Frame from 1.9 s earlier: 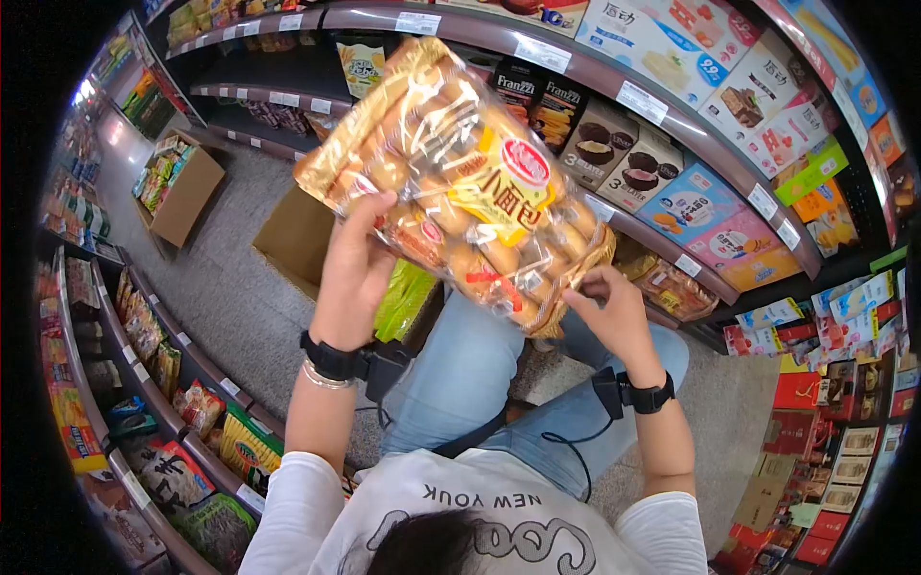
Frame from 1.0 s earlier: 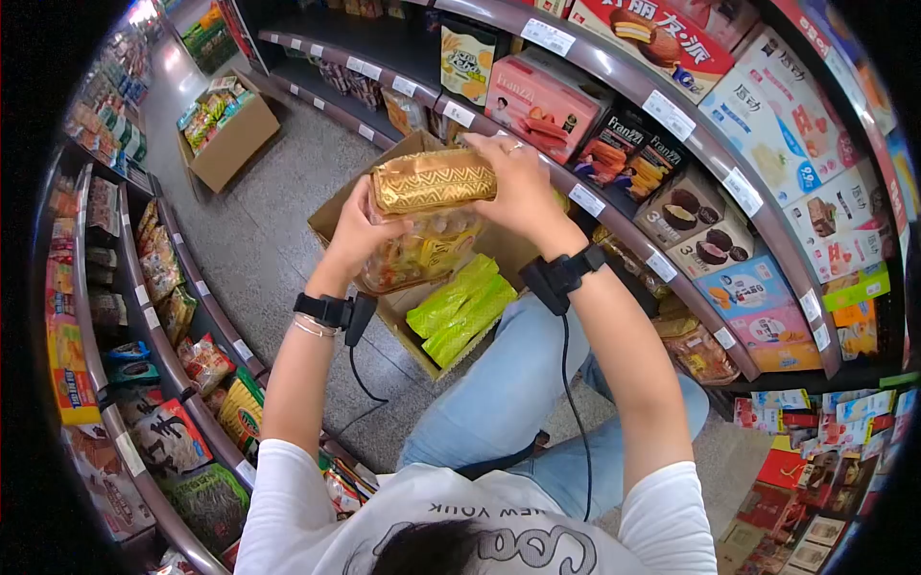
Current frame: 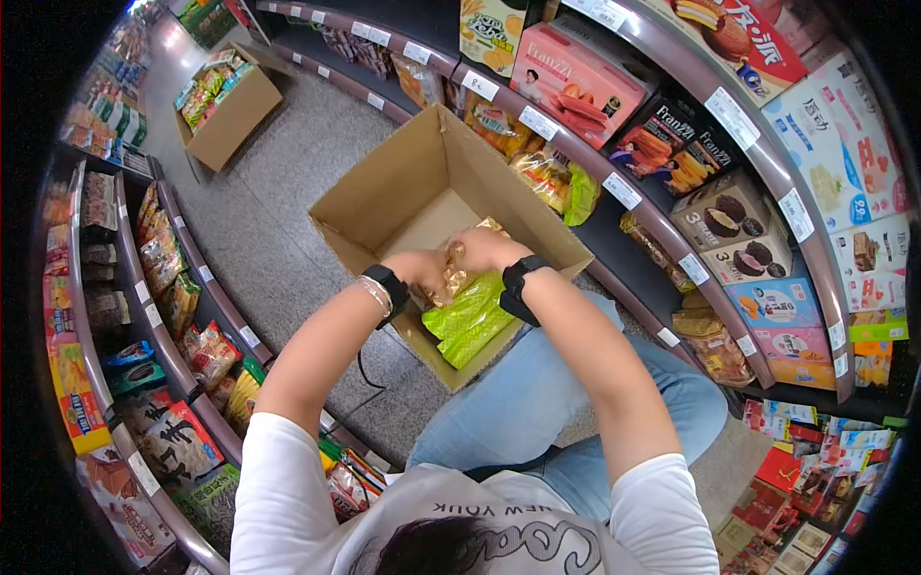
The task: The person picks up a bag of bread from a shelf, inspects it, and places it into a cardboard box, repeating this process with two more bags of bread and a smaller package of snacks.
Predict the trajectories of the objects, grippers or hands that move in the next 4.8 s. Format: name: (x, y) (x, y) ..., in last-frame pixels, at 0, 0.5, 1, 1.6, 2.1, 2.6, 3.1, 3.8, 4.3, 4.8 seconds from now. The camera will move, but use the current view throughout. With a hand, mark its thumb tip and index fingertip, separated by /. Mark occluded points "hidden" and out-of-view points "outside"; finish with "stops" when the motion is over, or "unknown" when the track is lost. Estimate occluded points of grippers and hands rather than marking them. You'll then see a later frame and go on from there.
gold and clear bag of bread rolls: (458, 270) (447, 275) (471, 259) stops
gold and clear bag of bread rolls: (715, 344) (715, 344) (715, 344) (715, 344) (715, 344) (715, 344) (719, 360) (705, 366) (745, 383) (736, 414)
left hand: (444, 305)/(450, 275) (458, 256)/(447, 256) (497, 219)/(488, 210) (728, 301)/(727, 293) (766, 354)/(758, 350) (724, 336)/(713, 326) (738, 341)/(726, 324) (698, 351)/(708, 320) (743, 365)/(758, 335) (787, 378)/(783, 356)
right hand: (458, 265)/(450, 249) (456, 244)/(456, 232) (500, 203)/(503, 198) (738, 296)/(734, 282) (785, 409)/(782, 398) (750, 393)/(746, 389) (753, 379)/(751, 381) (734, 402)/(746, 393) (773, 442)/(781, 437) (783, 465)/(785, 458)

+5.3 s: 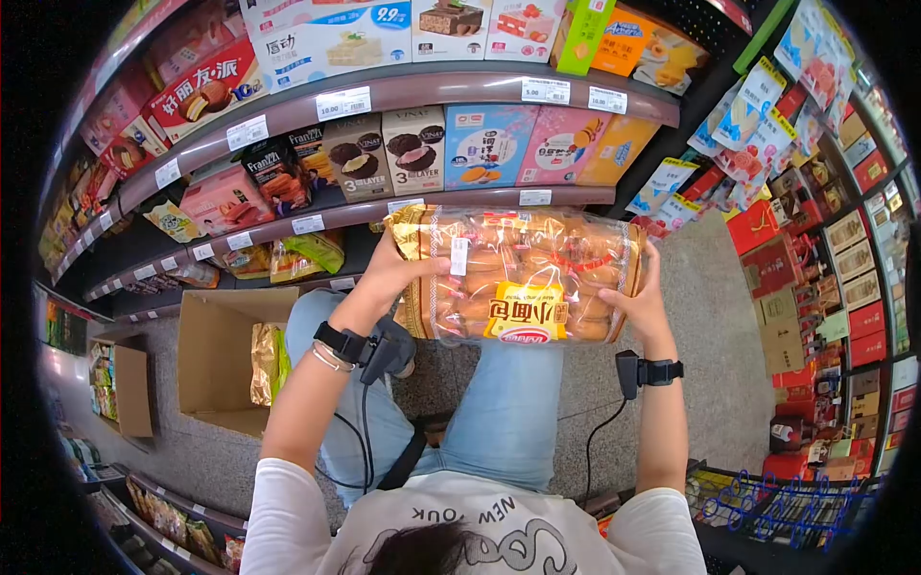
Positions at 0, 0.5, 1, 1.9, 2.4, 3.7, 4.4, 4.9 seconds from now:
gold and clear bag of bread rolls: (518, 275) (533, 256) (539, 313) (517, 321) (249, 295) (235, 353) (243, 363) (244, 356)
left hand: (447, 262)/(432, 218) (442, 230)/(430, 201) (434, 258)/(425, 281) (437, 282)/(437, 257) (165, 338)/(155, 294) (207, 360)/(222, 360) (240, 354)/(236, 349) (215, 312)/(216, 305)
right hand: (601, 291)/(638, 239) (619, 282)/(662, 231) (622, 387)/(645, 320) (621, 319)/(638, 276) (341, 271)/(360, 173) (217, 375)/(205, 380) (230, 330)/(231, 324) (226, 292)/(226, 288)

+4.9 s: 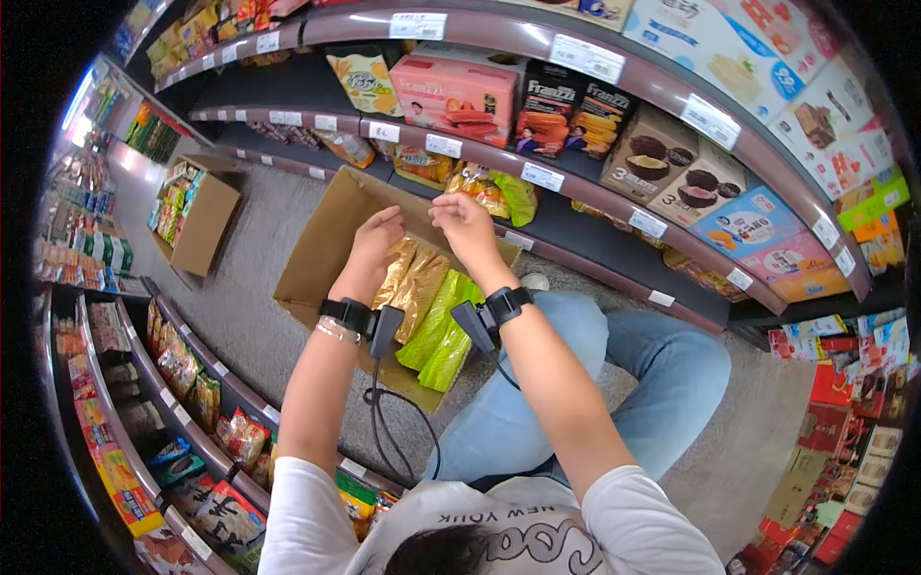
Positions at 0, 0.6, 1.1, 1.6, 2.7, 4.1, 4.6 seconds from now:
gold and clear bag of bread rolls: (704, 276) (704, 276) (704, 276) hidden (732, 303) (765, 370) (738, 414)
left hand: (400, 223)/(397, 211) (605, 236)/(603, 216) (686, 255)/(680, 245) (700, 282)/(689, 274) (691, 276)/(691, 264) (747, 333)/(744, 296) (721, 380)/(730, 327)
right hand: (436, 211)/(435, 205) (638, 264)/(631, 253) (773, 308)/(766, 297) (756, 329)/(758, 318) (743, 310)/(755, 301) (802, 432)/(819, 412) (774, 474)/(798, 448)

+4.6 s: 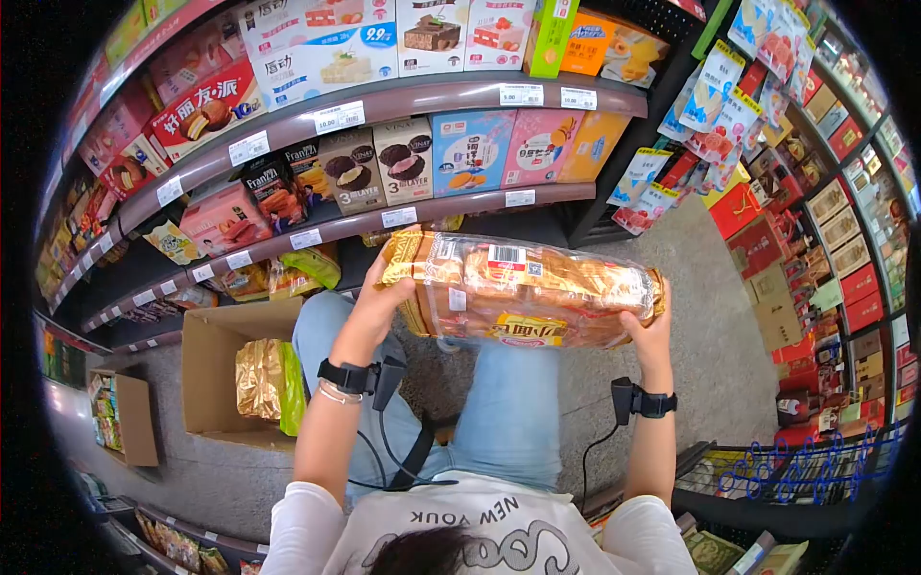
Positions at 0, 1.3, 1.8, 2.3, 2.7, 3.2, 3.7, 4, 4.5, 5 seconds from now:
gold and clear bag of bread rolls: (521, 292) (528, 276) (517, 305) (507, 304) (477, 286) (520, 289) (516, 324) (514, 334) (510, 330) (511, 321)
left hand: (417, 275)/(414, 234) (450, 291)/(436, 235) (536, 334)/(515, 260) (473, 240)/(506, 239) (437, 253)/(465, 257) (433, 236)/(428, 228) (425, 279)/(428, 270) (421, 289)/(425, 284) (413, 289)/(418, 283) (419, 282)/(422, 279)
right hand: (624, 310)/(646, 270) (635, 243)/(637, 233) (550, 191)/(542, 167) (462, 226)/(436, 176) (503, 342)/(508, 261) (573, 317)/(550, 262) (560, 341)/(570, 317) (561, 348)/(564, 338) (560, 341)/(560, 335) (570, 330)/(571, 329)

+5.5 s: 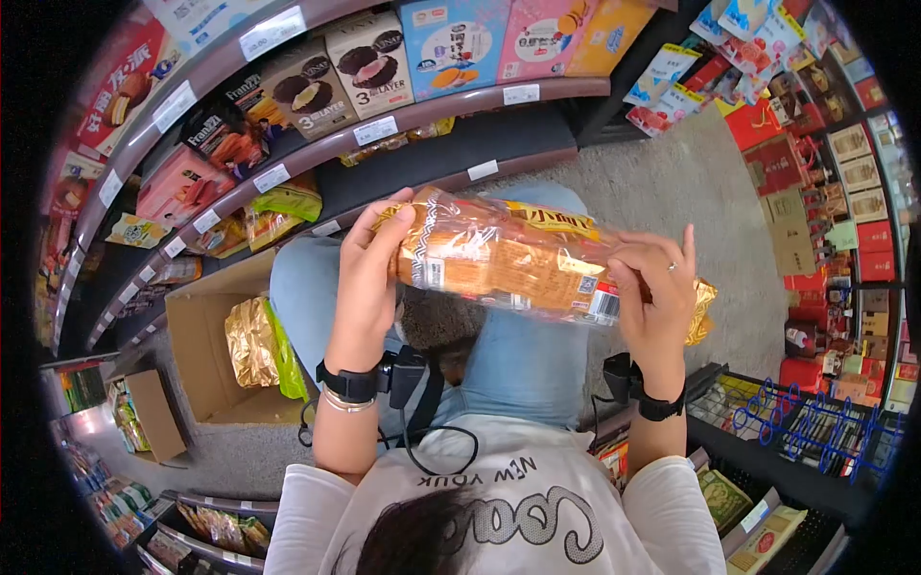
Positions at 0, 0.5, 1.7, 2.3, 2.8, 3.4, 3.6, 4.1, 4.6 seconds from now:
gold and clear bag of bread rolls: (530, 260) (298, 239) (148, 374) (185, 361) (215, 345) (224, 344) (230, 344) (218, 344) (212, 416)
open brown cardboard box: (235, 341) (235, 341) (235, 341) (235, 341) (235, 341) (235, 341) (235, 341) (235, 341) (254, 348)
left hand: (407, 209)/(417, 196) (162, 329)/(178, 277) (132, 409)/(108, 399) (175, 354)/(154, 357) (210, 340)/(202, 338) (222, 342)/(222, 344) (238, 348)/(237, 344) (219, 358)/(215, 358) (205, 413)/(192, 410)
right hand: (616, 263)/(619, 262) (378, 171)/(374, 166) (145, 326)/(145, 323) (180, 339)/(175, 327) (184, 304)/(187, 300) (197, 284)/(201, 286) (203, 279)/(207, 281) (243, 239)/(248, 232) (256, 275)/(254, 260)

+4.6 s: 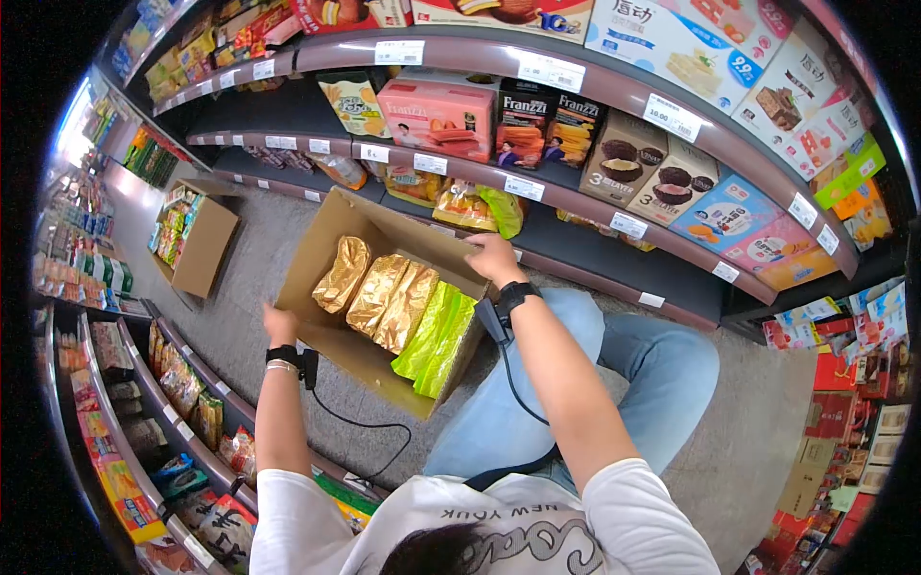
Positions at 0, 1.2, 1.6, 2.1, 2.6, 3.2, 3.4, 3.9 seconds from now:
open brown cardboard box: (384, 299) (331, 338) (323, 336) stops
left hand: (284, 308)/(270, 294) (285, 278)/(286, 256) (297, 370)/(293, 336) (399, 272)/(395, 251) (433, 203)/(432, 199) (445, 202)/(439, 198) (451, 204)/(437, 197) (458, 202)/(436, 199)
right hand: (466, 257)/(469, 242) (396, 321)/(383, 302) (402, 322)/(398, 310) (423, 301)/(420, 298) (467, 221)/(463, 217) (461, 212)/(471, 193) (467, 216)/(483, 202) (473, 214)/(492, 206)

